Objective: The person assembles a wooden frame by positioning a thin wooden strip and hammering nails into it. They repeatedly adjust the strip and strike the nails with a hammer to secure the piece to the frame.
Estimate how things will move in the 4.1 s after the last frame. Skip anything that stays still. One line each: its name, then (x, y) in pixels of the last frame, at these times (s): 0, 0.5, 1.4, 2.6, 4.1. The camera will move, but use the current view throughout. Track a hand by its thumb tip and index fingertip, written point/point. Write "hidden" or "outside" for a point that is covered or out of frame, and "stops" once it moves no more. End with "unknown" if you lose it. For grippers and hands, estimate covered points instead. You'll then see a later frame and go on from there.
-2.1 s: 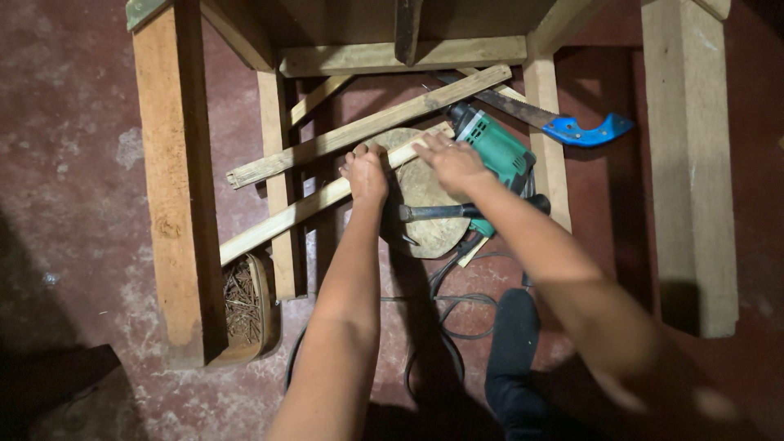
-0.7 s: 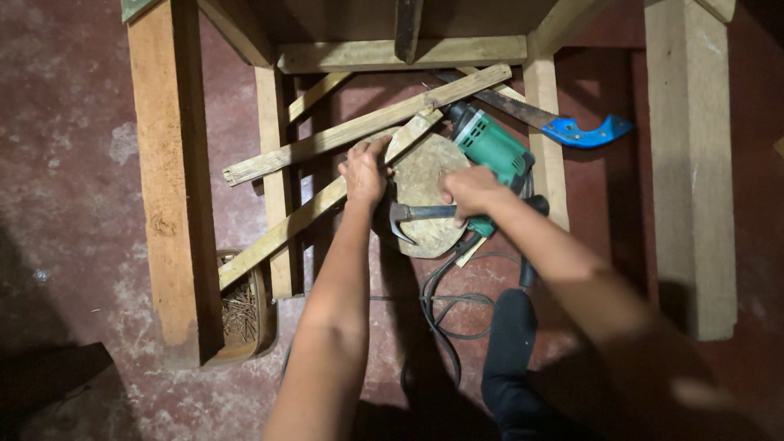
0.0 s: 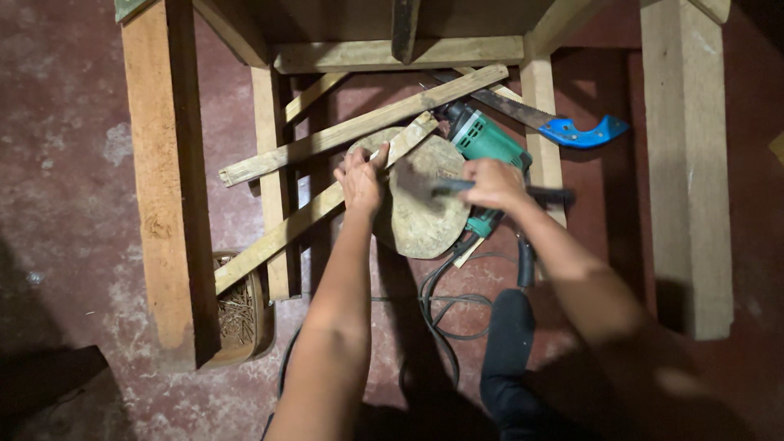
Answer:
long wooden strip with white paint marks: (318, 206) (317, 203) (311, 196) (302, 203) (311, 208)
claw hammer with black handle: (475, 189) (488, 147) (485, 138) (473, 96) (518, 98)
green corded electric drill: (492, 152) (492, 152) (492, 152) (492, 152) (518, 171)
left hand: (376, 172)/(387, 144) (383, 165)/(396, 144) (392, 164)/(399, 152) (396, 180)/(395, 156) (478, 254)/(479, 249)
right hand: (466, 198)/(469, 188) (468, 145)/(469, 129) (473, 147)/(449, 140) (442, 95)/(464, 102) (488, 101)/(497, 104)

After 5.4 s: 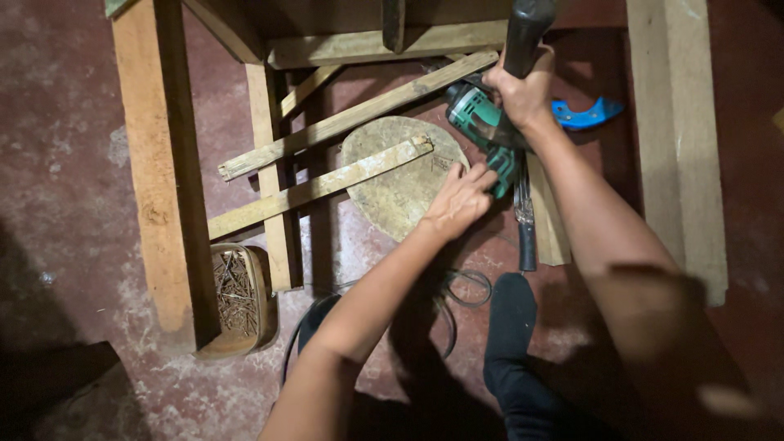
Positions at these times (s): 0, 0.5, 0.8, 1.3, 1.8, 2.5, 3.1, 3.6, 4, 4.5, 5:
long wooden strip with white paint marks: (294, 196) (294, 196) (294, 196) (294, 196) (294, 196) (294, 196) (294, 196) (294, 196) (294, 194) (290, 183) (281, 175)
claw hammer with black handle: (516, 74) (516, 72) (518, 70) (519, 73) (521, 77) (514, 80) (501, 78) (486, 79) (483, 83) (481, 88) (474, 93)
short pale wood piece: hidden hidden hidden (479, 196) (455, 182) (414, 158) (441, 145) (433, 142) (435, 157) stops
left hand: (481, 208)/(474, 208) (468, 190)/(473, 198) (477, 222)/(480, 219) (474, 222)/(469, 226) (472, 194)/(475, 180) (377, 170)/(376, 150) (440, 180)/(419, 169) (446, 174)/(420, 166) (390, 151)/(396, 139) (394, 166)/(400, 156) (451, 174)/(418, 178)
right hand: (488, 71)/(497, 78) (490, 68)/(500, 75) (492, 67)/(501, 73) (492, 72)/(503, 73) (497, 70)/(505, 75) (488, 74)/(497, 80) (477, 73)/(485, 79) (461, 73)/(470, 84) (463, 78)/(469, 87) (459, 85)/(468, 90) (452, 93)/(463, 95)

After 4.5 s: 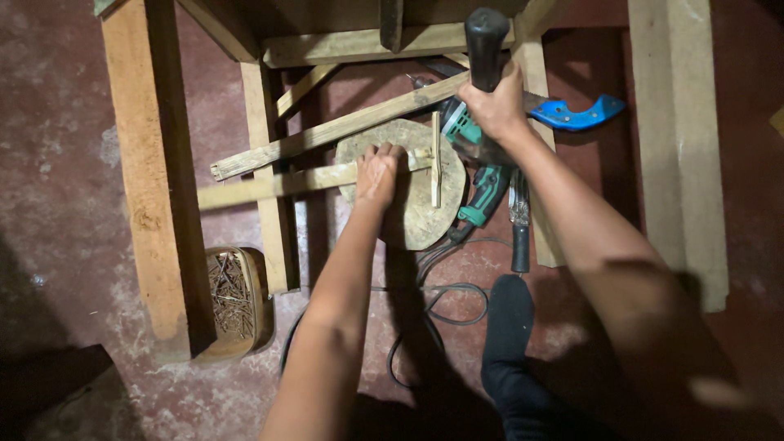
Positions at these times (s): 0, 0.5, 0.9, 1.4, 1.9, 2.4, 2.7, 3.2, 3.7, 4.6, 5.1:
claw hammer with black handle: (485, 88) (478, 93) (443, 103) (442, 102) (469, 102) (447, 112) (455, 110) (487, 106) (488, 107) (462, 105) (445, 110)
short pale wood piece: (436, 159) (440, 157) (438, 164) (432, 161) (441, 170) (441, 170) (441, 170) (441, 170) (441, 170) (442, 160) (429, 178)
left hand: (394, 166)/(400, 155) (453, 175)/(419, 178) (444, 179)/(427, 185) (440, 179)/(423, 184) (391, 177)/(383, 151) (397, 178)/(399, 157) (397, 175)/(401, 157) (395, 172)/(399, 156) (392, 167)/(396, 154) (435, 193)/(415, 162) (406, 185)/(412, 166)
right hand: (463, 86)/(473, 90) (456, 93)/(466, 95) (422, 115)/(430, 107) (410, 113)/(424, 109) (436, 98)/(453, 102) (410, 118)/(433, 119) (422, 112)/(441, 111) (462, 103)/(477, 106) (470, 105)/(479, 105) (433, 107)/(444, 106) (418, 113)/(431, 112)

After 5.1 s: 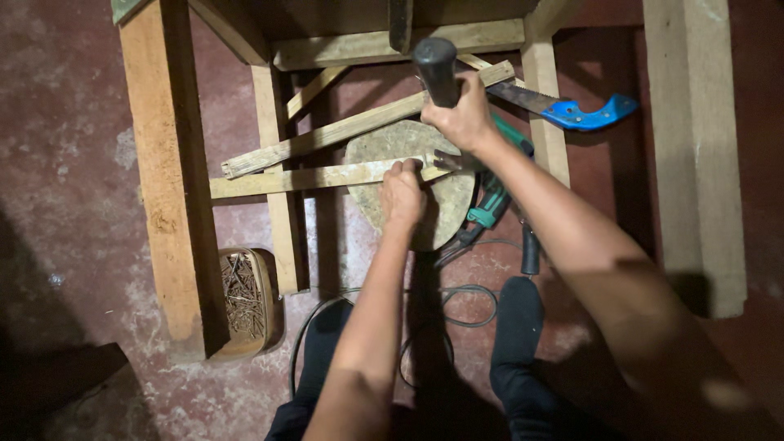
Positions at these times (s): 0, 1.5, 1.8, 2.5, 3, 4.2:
claw hammer with black handle: (451, 107) (476, 119) (474, 117) (480, 102) (473, 99) (482, 97)
short pale wood piece: (435, 173) (433, 169) (433, 167) (440, 159) (453, 162) (454, 179)
left hand: (412, 182)/(418, 163) (426, 170)/(417, 162) (425, 169)/(416, 159) (432, 168)/(417, 156) (440, 189)/(437, 193) (427, 170)/(420, 143)
right hand: (424, 109)/(437, 109) (445, 84)/(462, 109) (443, 84)/(459, 107) (446, 64)/(463, 89) (434, 62)/(457, 90) (452, 62)/(468, 82)

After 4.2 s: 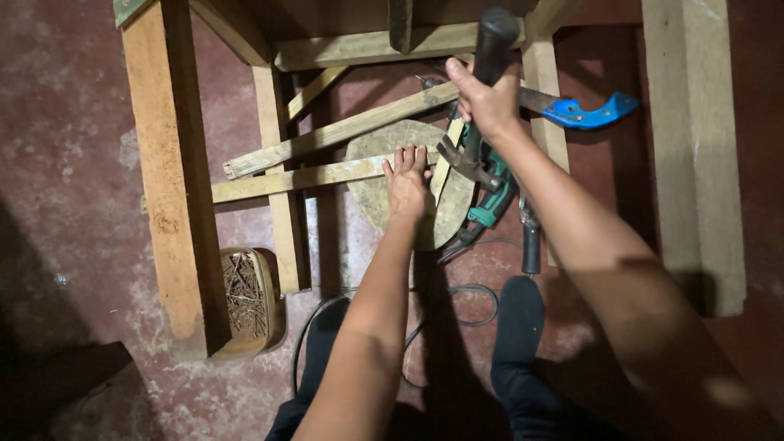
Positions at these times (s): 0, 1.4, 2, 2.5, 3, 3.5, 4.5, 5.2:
long wooden strip with white paint marks: (296, 180) (295, 180) (292, 171) (280, 178) (303, 180) (308, 180) (306, 199) (306, 199)
claw hammer with black handle: (481, 98) (406, 120) (498, 104) (514, 111) (529, 111) (546, 117) (509, 107) (496, 109)
short pale wood piece: (446, 163) (446, 163) (446, 163) (446, 163) (446, 163) (446, 163) (462, 174) (447, 174)
left hand: (429, 172)/(422, 144) (444, 174)/(426, 160) (440, 174)/(425, 152) (420, 176)/(394, 162) (419, 177)/(393, 161) (428, 183)/(406, 165) (471, 195)/(441, 171) (451, 195)/(440, 167)
right hand: (450, 63)/(467, 84) (366, 121)/(384, 120) (477, 69)/(494, 90) (505, 69)/(521, 86) (529, 75)/(540, 90) (553, 80)/(560, 91) (493, 68)/(512, 74) (477, 68)/(484, 80)

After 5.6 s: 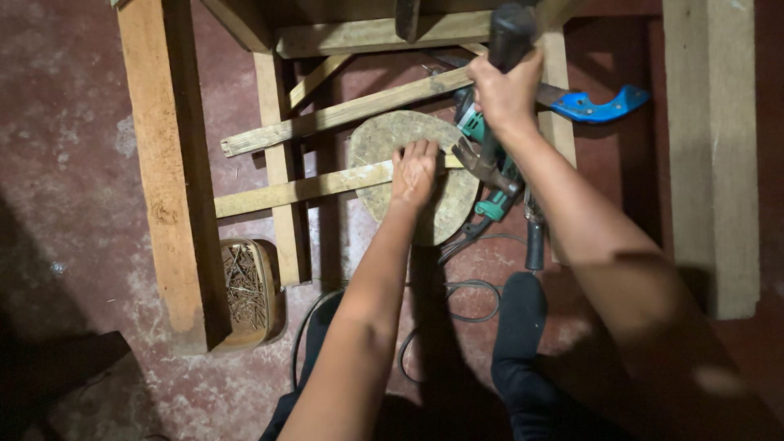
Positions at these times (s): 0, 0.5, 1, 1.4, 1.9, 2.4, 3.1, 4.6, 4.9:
long wooden strip with white paint marks: (306, 189) (309, 188) (309, 188) (310, 188) (309, 192) (312, 191) (313, 189) (369, 162) (369, 162)
claw hammer with black handle: (500, 98) (501, 106) (520, 111) (496, 112) (502, 107) (497, 115) (522, 108) (549, 97) (547, 99)
short pale wood piece: (451, 160) (446, 162) (447, 162) (446, 161) (456, 168) (454, 169) (427, 179) (433, 125) (436, 182)
left hand: (436, 163)/(436, 142) (446, 170)/(434, 153) (440, 164)/(434, 153) (444, 162)/(435, 152) (442, 167)/(436, 153) (440, 166)/(434, 153) (407, 162)/(405, 145) (427, 155)/(409, 145) (403, 193)/(396, 175)
right hand: (473, 61)/(480, 68) (471, 73)/(484, 78) (504, 84)/(518, 87) (461, 96)/(472, 96) (468, 105)/(480, 103) (462, 113)/(471, 106) (484, 87)/(498, 95) (514, 68)/(530, 77) (512, 72)/(524, 82)

